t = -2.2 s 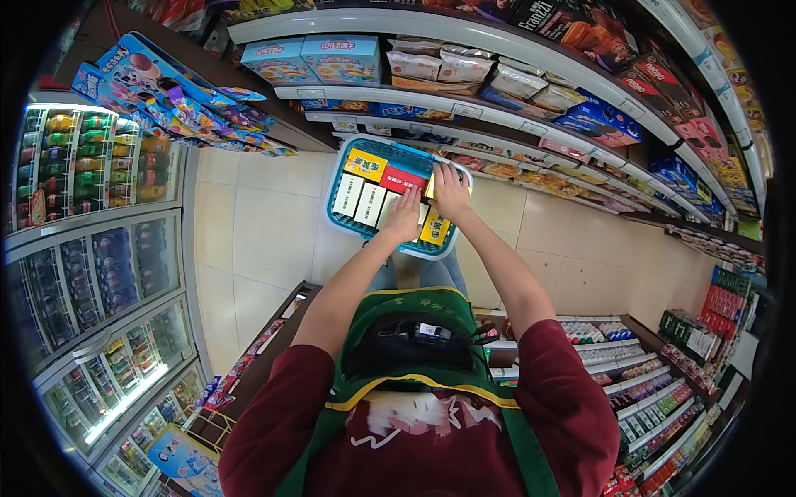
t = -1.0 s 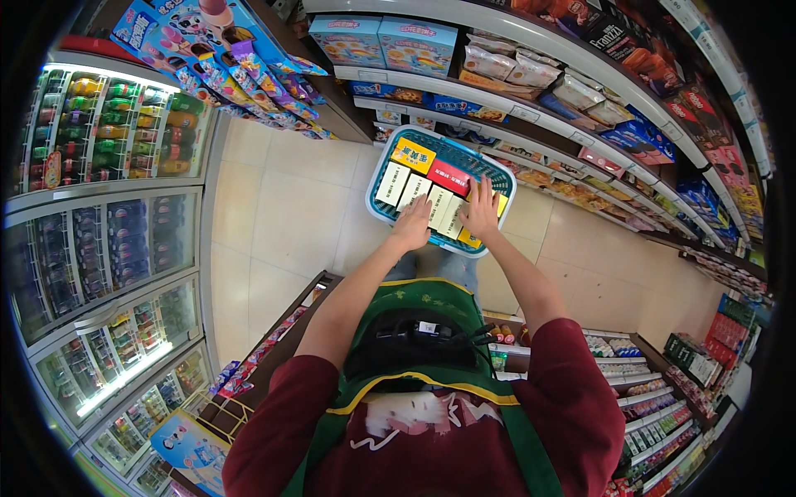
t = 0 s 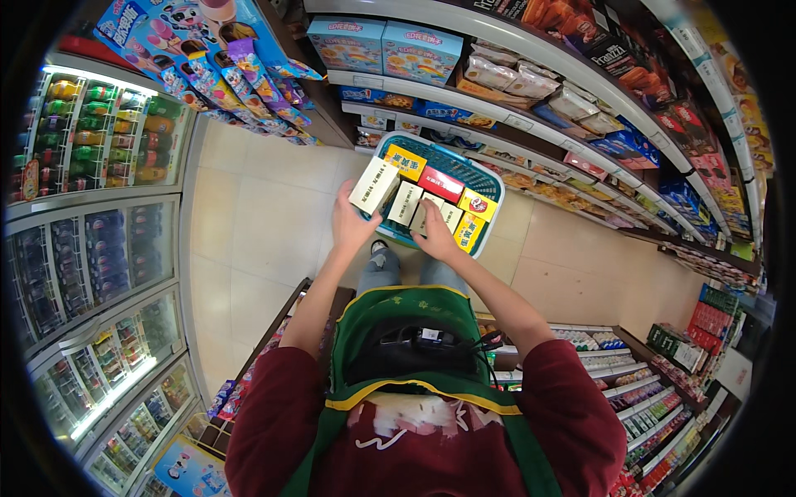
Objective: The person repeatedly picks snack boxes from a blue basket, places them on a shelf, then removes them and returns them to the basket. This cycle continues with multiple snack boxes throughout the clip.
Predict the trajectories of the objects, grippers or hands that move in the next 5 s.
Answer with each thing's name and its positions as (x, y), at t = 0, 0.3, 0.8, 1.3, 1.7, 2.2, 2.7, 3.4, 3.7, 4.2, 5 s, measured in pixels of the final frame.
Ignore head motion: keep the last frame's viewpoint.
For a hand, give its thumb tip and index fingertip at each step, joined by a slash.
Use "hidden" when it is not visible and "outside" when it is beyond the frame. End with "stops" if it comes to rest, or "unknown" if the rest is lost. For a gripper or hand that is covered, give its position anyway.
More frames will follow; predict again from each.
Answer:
dark green and cream Orion pie box: (374, 188) (313, 236) (337, 252) (382, 275) (630, 165) hidden hidden hidden hidden hidden hidden
left hand: (375, 213)/(348, 181) (293, 268)/(241, 236) (273, 320)/(243, 235) (345, 361)/(318, 272) (465, 335)/(385, 87) unknown
right hand: (411, 234)/(422, 200) (391, 254)/(401, 193) (394, 334)/(426, 221) (437, 338)/(479, 267) (486, 251)/(505, 227) unknown

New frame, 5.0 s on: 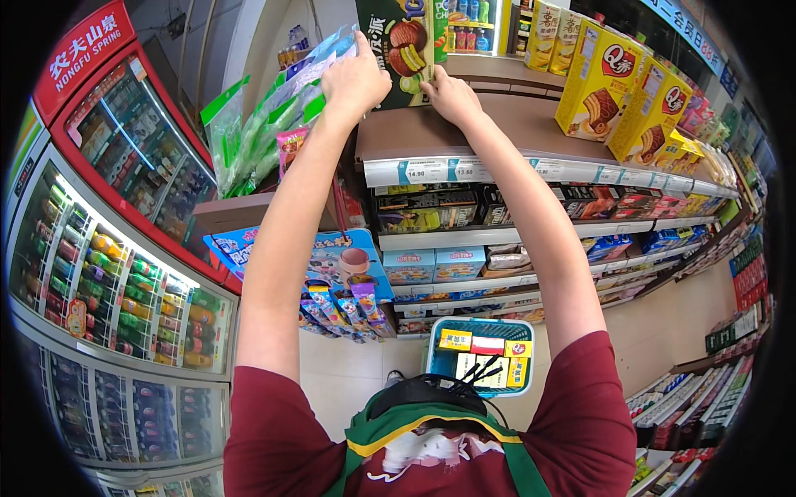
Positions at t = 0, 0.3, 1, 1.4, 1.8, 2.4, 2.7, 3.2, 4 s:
dark green and cream Orion pie box: (397, 52) (398, 48) (405, 76) stops
dark green and cream Orion pie box: (465, 367) (465, 367) (465, 367) (465, 367) (465, 367) (463, 363) (481, 362) (542, 340) (534, 236)
left hand: (380, 73)/(353, 33) (382, 72)/(351, 34) (499, 189)/(510, 182) (492, 360)/(502, 358) (434, 388)/(448, 375) (423, 390)/(427, 378) (420, 369)/(425, 355) (470, 355)/(476, 322) (466, 322)/(442, 261)
right hand: (420, 86)/(433, 75) (418, 96)/(435, 76) (484, 111)/(485, 116) (491, 311)/(491, 309) (452, 385)/(468, 368) (450, 382)/(474, 370) (487, 379)/(514, 361) (565, 340)/(591, 315) (517, 318)/(526, 269)

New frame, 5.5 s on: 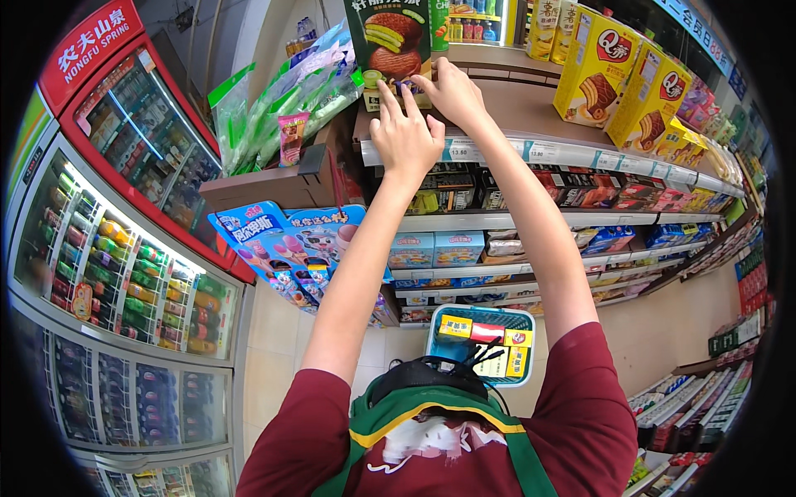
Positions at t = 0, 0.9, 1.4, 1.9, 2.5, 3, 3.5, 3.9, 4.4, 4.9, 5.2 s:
dark green and cream Orion pie box: (392, 50) (393, 45) (386, 48) (367, 45) stops
dark green and cream Orion pie box: (480, 359) (480, 359) (480, 359) (480, 359) (474, 355) (461, 360) (477, 337) (469, 282) (430, 134) (434, 56) (418, 60)
left hand: (427, 119)/(400, 86) (426, 116)/(398, 85) (416, 116)/(391, 80) (478, 314)/(484, 311) (449, 374)/(459, 357) (441, 367)/(450, 344) (452, 367)/(458, 343) (445, 324)/(438, 295) (425, 218)/(401, 177) (431, 77)/(388, 57) (425, 113)/(380, 81)
right hand: (411, 78)/(437, 75) (412, 80)/(438, 78) (496, 177)/(485, 163) (490, 356)/(488, 350) (470, 366)/(485, 358) (465, 375)/(476, 356) (490, 353)/(530, 322) (504, 311)/(543, 265) (465, 228)/(506, 169) (454, 87)/(480, 51) (439, 87)/(466, 52)

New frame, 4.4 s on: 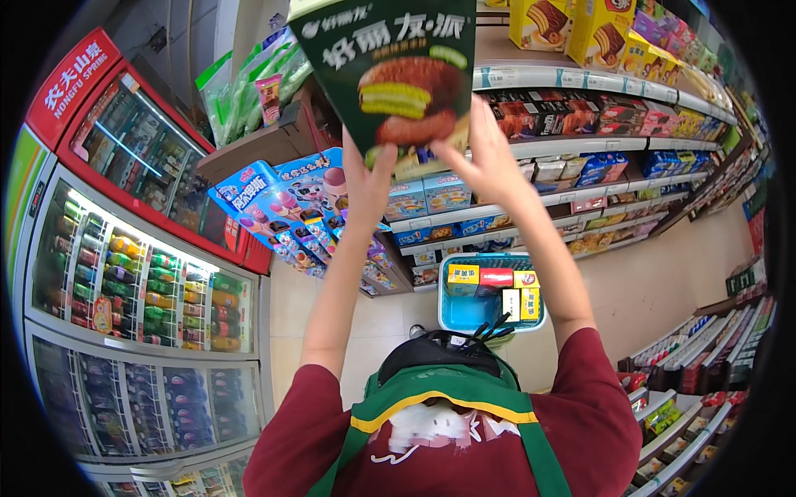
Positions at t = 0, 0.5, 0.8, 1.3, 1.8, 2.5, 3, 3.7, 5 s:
dark green and cream Orion pie box: (392, 81) (381, 17) (370, 25) (354, 29) (346, 27) (346, 32) (343, 19) (343, 32) (343, 32)
left hand: (391, 144)/(366, 115) (377, 29)/(342, 24) (384, 64)/(340, 46) (384, 76)/(341, 55) (383, 72)/(345, 56) (380, 72)/(344, 56) (392, 82)/(352, 57) (459, 320)/(460, 320) (479, 309)/(478, 296)
right hand: (429, 147)/(457, 89) (402, 36)/(421, 2) (393, 41)/(412, 7) (373, 55)/(401, 24) (366, 61)/(395, 35) (368, 66)/(395, 35) (376, 57)/(398, 28) (506, 298)/(515, 305) (521, 319)/(543, 312)

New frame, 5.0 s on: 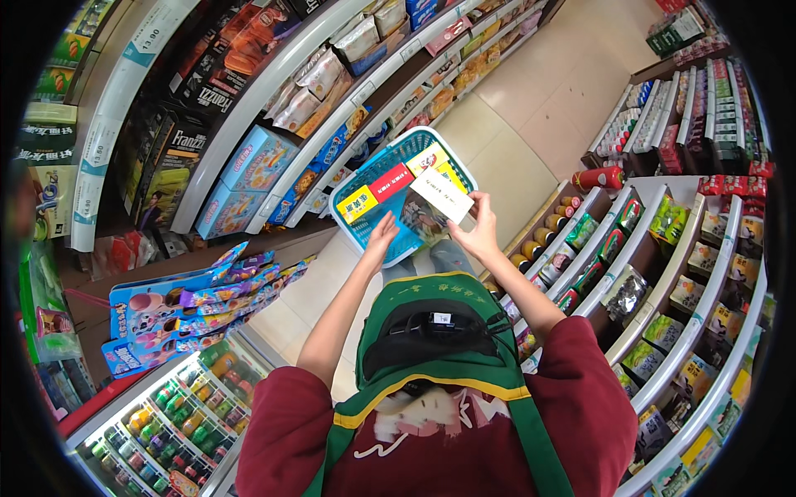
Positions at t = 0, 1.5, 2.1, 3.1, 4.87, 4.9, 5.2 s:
dark green and cream Orion pie box: (435, 203) (31, 274) hidden hidden hidden hidden hidden

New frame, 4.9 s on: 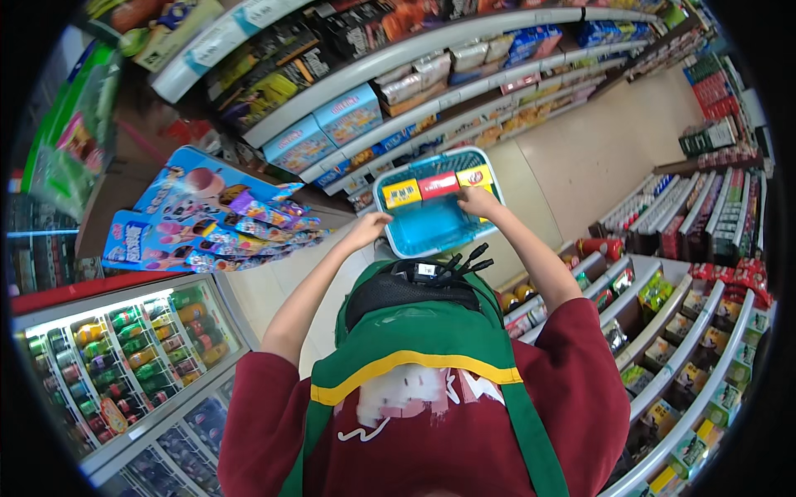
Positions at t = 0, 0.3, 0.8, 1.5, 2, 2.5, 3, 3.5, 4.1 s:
yellow Orion custard pie box: (484, 216) (481, 200) (481, 201) (463, 188) (487, 37) hidden outside outside outside
left hand: (377, 227)/(390, 219) (409, 226)/(408, 211) (390, 226)/(390, 198) (442, 216)/(423, 170) (433, 126)/(374, 39) outside outside outside outside
right hand: (457, 202)/(458, 193) (471, 224)/(485, 209) (476, 223)/(496, 207) (485, 185)/(519, 140) (458, 145)/(454, 111) outside outside outside outside

